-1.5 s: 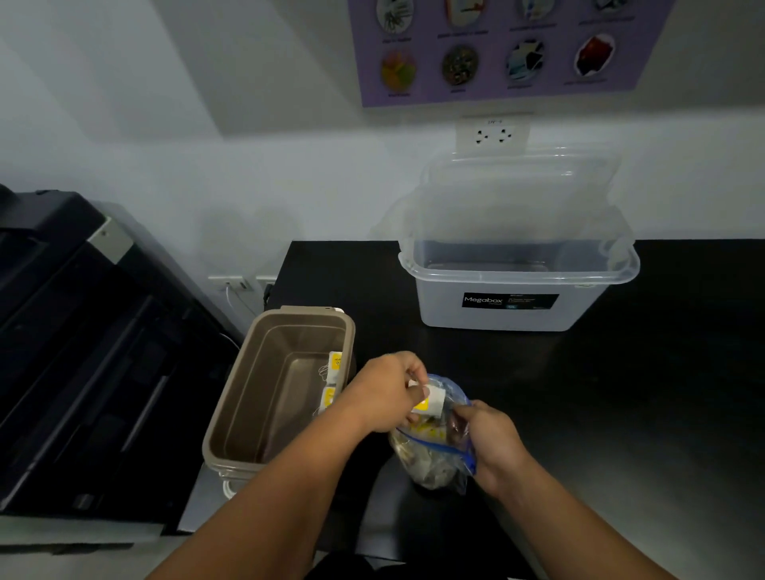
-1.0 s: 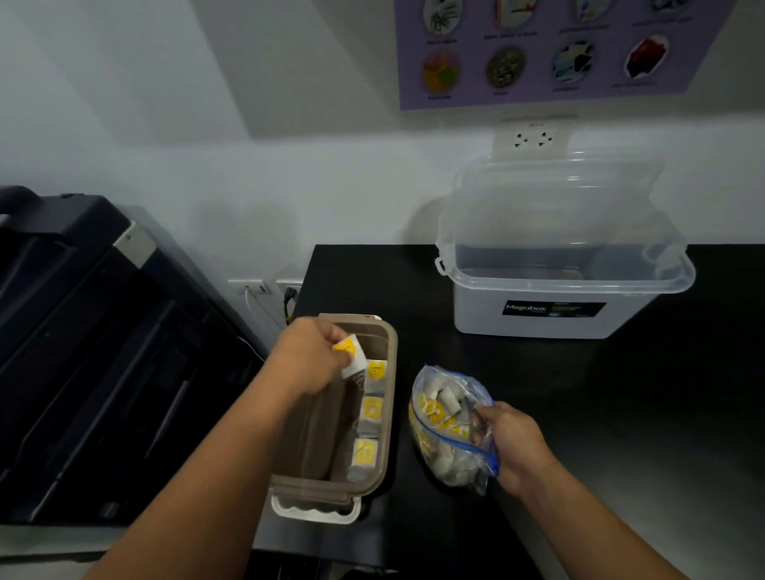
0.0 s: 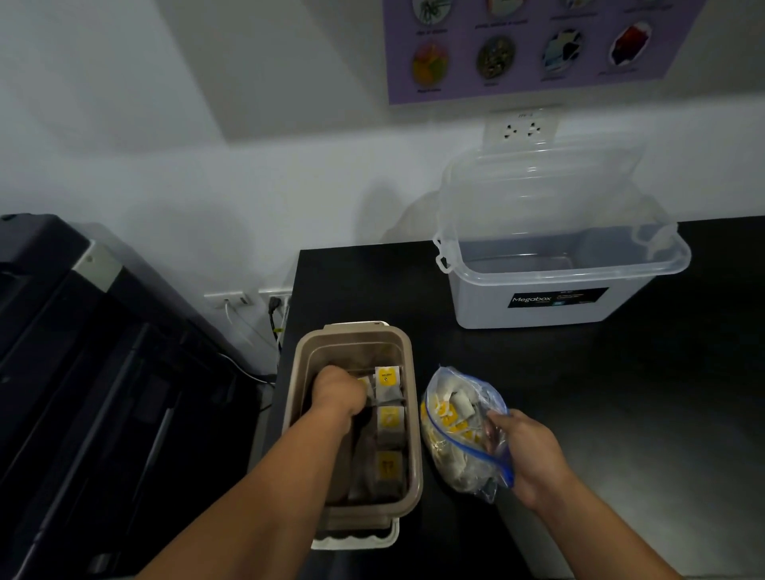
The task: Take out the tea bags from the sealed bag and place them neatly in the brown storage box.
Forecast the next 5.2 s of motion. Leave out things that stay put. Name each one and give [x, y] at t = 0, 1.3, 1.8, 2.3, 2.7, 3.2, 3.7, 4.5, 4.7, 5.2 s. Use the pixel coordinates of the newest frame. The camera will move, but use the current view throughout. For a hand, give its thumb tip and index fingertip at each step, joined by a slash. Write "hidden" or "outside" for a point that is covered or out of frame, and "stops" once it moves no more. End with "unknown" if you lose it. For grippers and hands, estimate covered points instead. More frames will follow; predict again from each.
clear zip bag with blue seal: [464, 433] [495, 455] [500, 454] [483, 440] [479, 427] [474, 426] [475, 432] [472, 436] [470, 436] [482, 457]
tea bag with yellow tag: hidden hidden hidden [490, 385] [391, 320] [363, 386] [366, 390] stops
left hand: [350, 393]/[357, 390] [478, 416]/[473, 413] [485, 412]/[482, 405] [495, 373]/[489, 366] [386, 329]/[388, 306] [349, 377]/[363, 372] [361, 375]/[353, 373] [345, 386]/[356, 381] [355, 381]/[363, 372] [485, 414]/[484, 415]
right hand: [489, 420]/[478, 421] [506, 418]/[497, 417] [515, 417]/[503, 416] [504, 411]/[493, 410] [502, 406]/[491, 405] [498, 406]/[487, 405] [499, 415]/[489, 413] stops

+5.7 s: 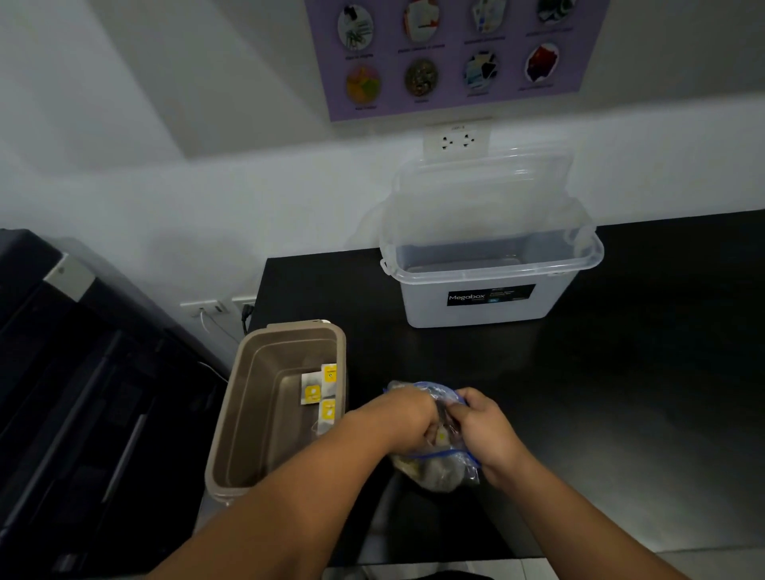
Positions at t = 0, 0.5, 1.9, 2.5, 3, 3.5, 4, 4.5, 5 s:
clear zip bag with blue seal: [438, 447] [435, 441] [423, 424] [424, 424] [423, 425] [442, 438] stops
tea bag with yellow tag: hidden [430, 412] [307, 379] [313, 379] [313, 383] stops
left hand: [426, 438]/[428, 439] [429, 395]/[429, 387] [288, 380]/[295, 384] [296, 379]/[298, 387] [334, 336]/[339, 337] [422, 410]/[411, 401] [412, 405]/[407, 407] [446, 407]/[440, 414] [434, 392]/[434, 383]

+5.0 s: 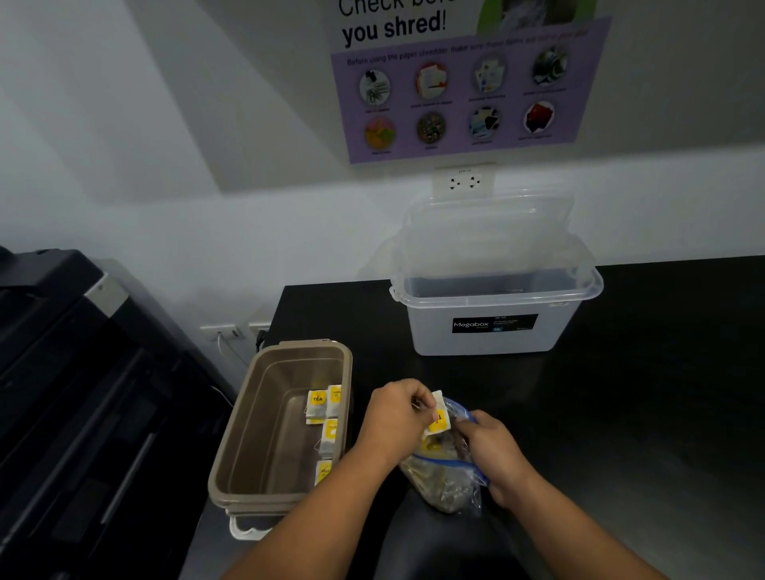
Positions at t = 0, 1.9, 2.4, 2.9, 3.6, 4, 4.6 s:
clear zip bag with blue seal: [445, 466] [432, 450] [431, 450] [430, 449] [431, 451] [432, 451] [455, 478]
tea bag with yellow tag: [438, 415] [313, 401] [318, 397] [317, 407] stops
left hand: [435, 413]/[435, 403] [297, 407]/[285, 394] [307, 403]/[305, 407] [303, 411]/[304, 416] [328, 397]/[326, 404] [321, 358]/[325, 371] [430, 455]/[428, 439]

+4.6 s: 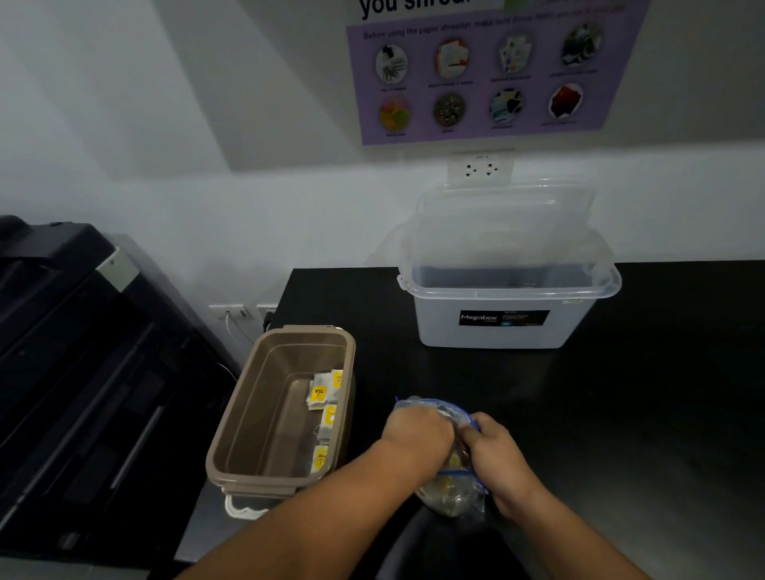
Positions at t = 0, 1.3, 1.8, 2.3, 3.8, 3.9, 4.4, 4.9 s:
clear zip bag with blue seal: [453, 472] [408, 434] [385, 430] [390, 428] [398, 423] [397, 423] [418, 449] [442, 448]
tea bag with yellow tag: hidden [352, 350] [315, 382] stops
left hand: [429, 448]/[428, 431] [339, 335]/[344, 328] [304, 376]/[316, 367] [307, 375]/[323, 367] [310, 365]/[321, 369] [311, 365]/[318, 368] [423, 402]/[428, 406] [428, 468]/[427, 451]
right hand: [459, 423]/[450, 427] [446, 407]/[458, 398] [439, 412]/[443, 409] [440, 416]/[444, 414] [438, 419]/[445, 418] [436, 422]/[444, 422] [439, 461]/[453, 451] [467, 446]/[477, 438]

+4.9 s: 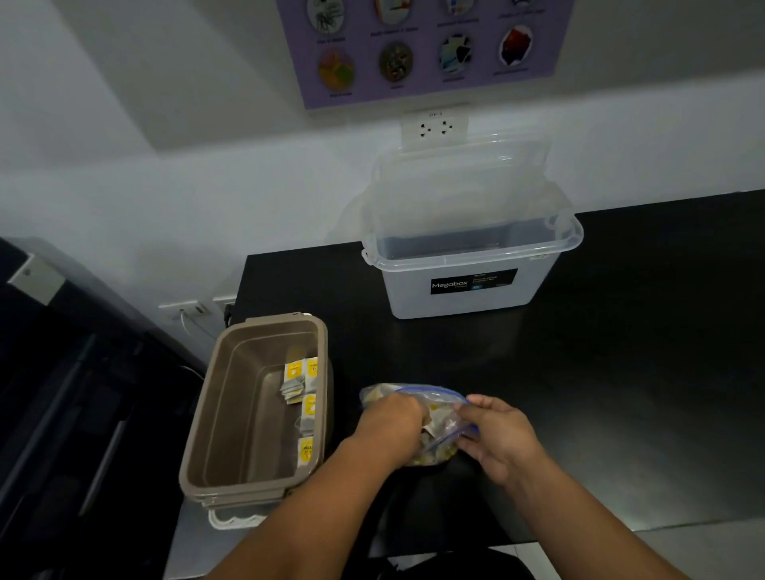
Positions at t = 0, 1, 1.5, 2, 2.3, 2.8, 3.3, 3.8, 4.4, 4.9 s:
clear zip bag with blue seal: [430, 421] [384, 428] [384, 428] [384, 428] [384, 428] [384, 428] [384, 428] [384, 428] [384, 428] [417, 427]
tea bag with yellow tag: hidden [346, 338] [275, 392] [298, 409] [296, 412] [269, 420] [269, 420] hidden hidden hidden
tea bag with yellow tag: hidden hidden [411, 386] [387, 366] [373, 361] [283, 328] [265, 370] [287, 423] stops
left hand: [416, 440]/[413, 422] [334, 342]/[337, 342] [265, 401]/[273, 395] [288, 413]/[278, 407] [285, 415]/[280, 407] [293, 350]/[293, 341] [266, 359]/[265, 352] [275, 416]/[274, 393] [275, 373]/[273, 368] [402, 418]/[394, 411]
right hand: [452, 412]/[461, 402] [431, 422]/[443, 409] [408, 386]/[408, 389] [395, 364]/[396, 364] [374, 357]/[373, 353] [296, 325]/[296, 325] [303, 359]/[301, 356] [312, 381]/[324, 358] [367, 365]/[360, 361] [428, 422]/[429, 420]

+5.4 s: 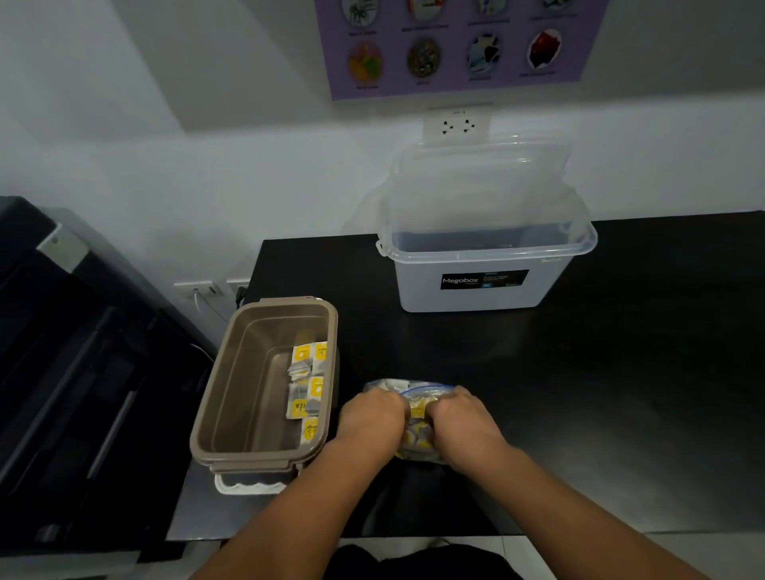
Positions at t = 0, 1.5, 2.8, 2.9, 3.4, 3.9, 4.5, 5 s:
tea bag with yellow tag: hidden [287, 314] [302, 394] [302, 395] [282, 396] [282, 396] hidden hidden
tea bag with yellow tag: hidden [416, 337] [341, 337] [337, 337] [293, 346] [283, 364] [292, 401] [290, 398]
left hand: [402, 433]/[398, 416] [290, 301]/[292, 304] [296, 403]/[289, 389] [290, 400]/[285, 387] [309, 335]/[306, 328] [291, 352]/[289, 350] [284, 385]/[277, 380] [279, 336]/[287, 330]
right hand: [429, 434]/[434, 406] [420, 329]/[410, 333] [351, 332]/[343, 335] [346, 331]/[338, 332] [305, 349]/[303, 314] [318, 334]/[320, 304] [319, 350]/[336, 329] [364, 340]/[359, 332]

